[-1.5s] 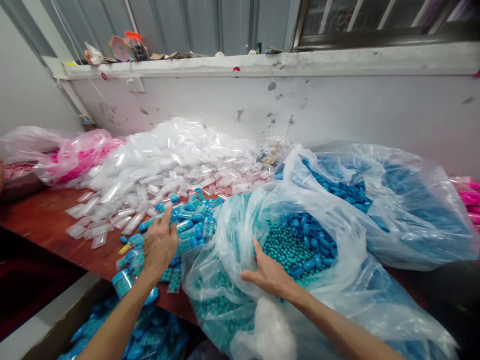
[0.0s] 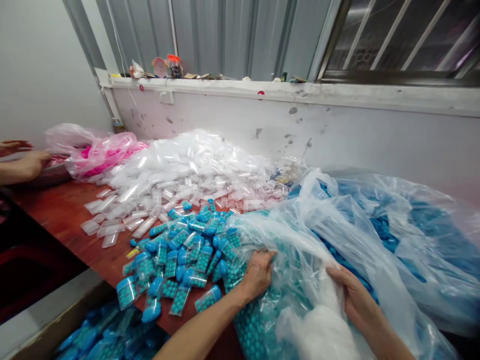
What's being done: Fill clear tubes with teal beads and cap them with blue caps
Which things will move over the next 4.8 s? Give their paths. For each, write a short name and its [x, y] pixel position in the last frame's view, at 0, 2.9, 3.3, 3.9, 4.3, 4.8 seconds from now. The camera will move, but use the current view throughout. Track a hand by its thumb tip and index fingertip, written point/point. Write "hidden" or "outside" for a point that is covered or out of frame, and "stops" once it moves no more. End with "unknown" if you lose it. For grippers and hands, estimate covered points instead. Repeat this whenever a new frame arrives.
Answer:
large clear plastic bag of teal beads: [311, 285] hidden [319, 306] stops
clear plastic tube: hidden hidden [272, 266] [301, 262] [296, 256] [293, 249]
left hand: [268, 268]/[278, 257] [242, 213]/[241, 204] [274, 262]/[276, 259] [305, 250]/[301, 256] [299, 246]/[301, 257] [295, 236]/[289, 231]

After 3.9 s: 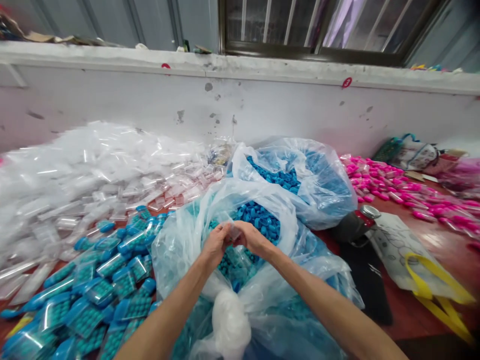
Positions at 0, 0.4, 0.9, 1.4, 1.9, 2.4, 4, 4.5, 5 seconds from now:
clear plastic tube: [232, 234] [228, 231] [229, 225] [234, 243] [221, 256] [235, 255] hidden hidden [230, 253]
left hand: [233, 223]/[233, 229] [230, 221]/[233, 229] [227, 213]/[224, 210] [236, 234]/[236, 236] [223, 254]/[224, 257] [244, 247]/[244, 250] unknown
right hand: [233, 224]/[227, 233] [228, 236]/[229, 239] [234, 243]/[232, 243] [233, 249]/[231, 238] [238, 241]/[233, 231] [240, 235]/[235, 223] unknown

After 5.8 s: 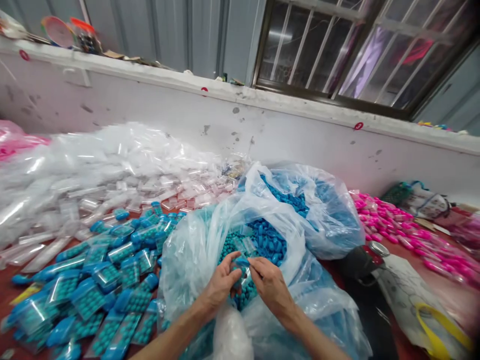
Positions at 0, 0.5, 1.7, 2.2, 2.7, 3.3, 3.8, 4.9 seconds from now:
blue cap: [242, 262] [246, 263] [241, 262] [242, 262] [241, 266] [243, 269] [244, 269] [232, 260]
left hand: [246, 269]/[241, 255] [240, 270]/[238, 261] [241, 272]/[239, 263] [242, 272]/[241, 262] [245, 271]/[242, 257] [248, 269]/[246, 261] [249, 269]/[245, 262] [235, 259]/[234, 256]
right hand: [252, 267]/[242, 267] [259, 267]/[249, 257] [246, 268]/[236, 258] [247, 267]/[242, 261] [250, 265]/[249, 278] [250, 272]/[245, 279] [252, 275]/[246, 281] [226, 295]/[234, 253]

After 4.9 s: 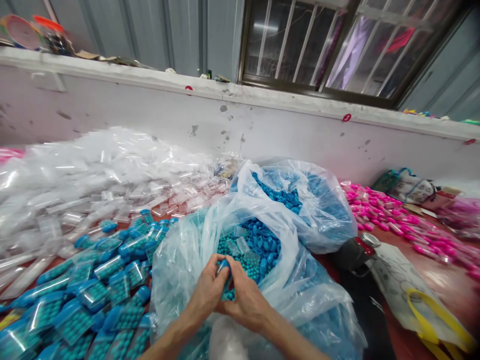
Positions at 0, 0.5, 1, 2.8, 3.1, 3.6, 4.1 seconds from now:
clear plastic tube: hidden [240, 282] [241, 275] [251, 271] [247, 264] [238, 264] [232, 269]
left hand: [227, 265]/[227, 262] [223, 276]/[225, 270] [238, 287]/[245, 280] [260, 271]/[260, 270] [257, 261]/[254, 263] [248, 260]/[243, 262] [239, 261]/[237, 267]
right hand: [220, 303]/[226, 259] [260, 258]/[256, 260] [264, 261]/[261, 261] [266, 263]/[264, 255] [266, 262]/[261, 256] [258, 255]/[258, 252] [258, 274]/[254, 278]

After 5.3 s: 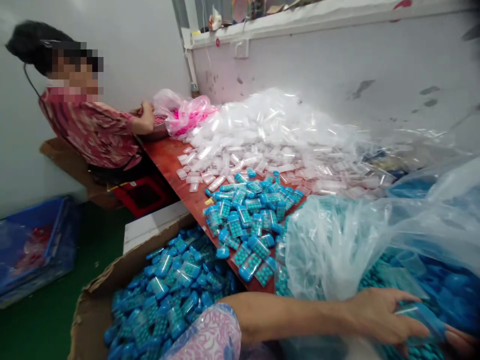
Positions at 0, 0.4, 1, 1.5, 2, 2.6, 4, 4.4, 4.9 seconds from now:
clear plastic tube: [415, 326] [415, 330] [415, 342] [435, 337] [426, 352] hidden hidden hidden hidden
blue cap: [427, 318] [429, 326] [429, 334] [460, 332] [431, 336] hidden hidden hidden hidden
clear plastic tube: hidden hidden hidden hidden hidden hidden [405, 317] [396, 309] [398, 317]
left hand: [433, 341]/[425, 308] [424, 338]/[422, 307] [444, 346]/[433, 326] [473, 357]/[438, 314] [469, 359]/[451, 342] [318, 235]/[314, 221] [421, 331]/[420, 324] [408, 307]/[407, 308] [414, 323]/[414, 327]

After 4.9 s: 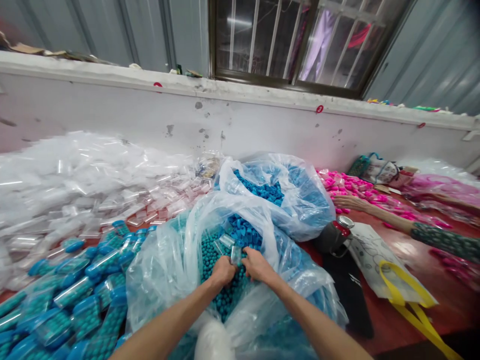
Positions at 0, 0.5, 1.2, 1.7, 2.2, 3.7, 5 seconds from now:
clear plastic tube: [230, 272] [235, 268] [219, 274] [218, 276] [216, 280] [220, 282] [215, 282]
blue cap: hidden hidden hidden hidden [248, 256] [222, 266] [218, 269]
left hand: [236, 268]/[236, 270] [243, 255]/[242, 259] [228, 270]/[225, 267] [224, 269]/[220, 276] [219, 272]/[219, 271] [220, 277]/[224, 266] [221, 270]/[221, 261]
right hand: [245, 259]/[240, 254] [253, 255]/[247, 247] [236, 260]/[231, 253] [234, 275]/[235, 283] [244, 256]/[249, 257] unknown

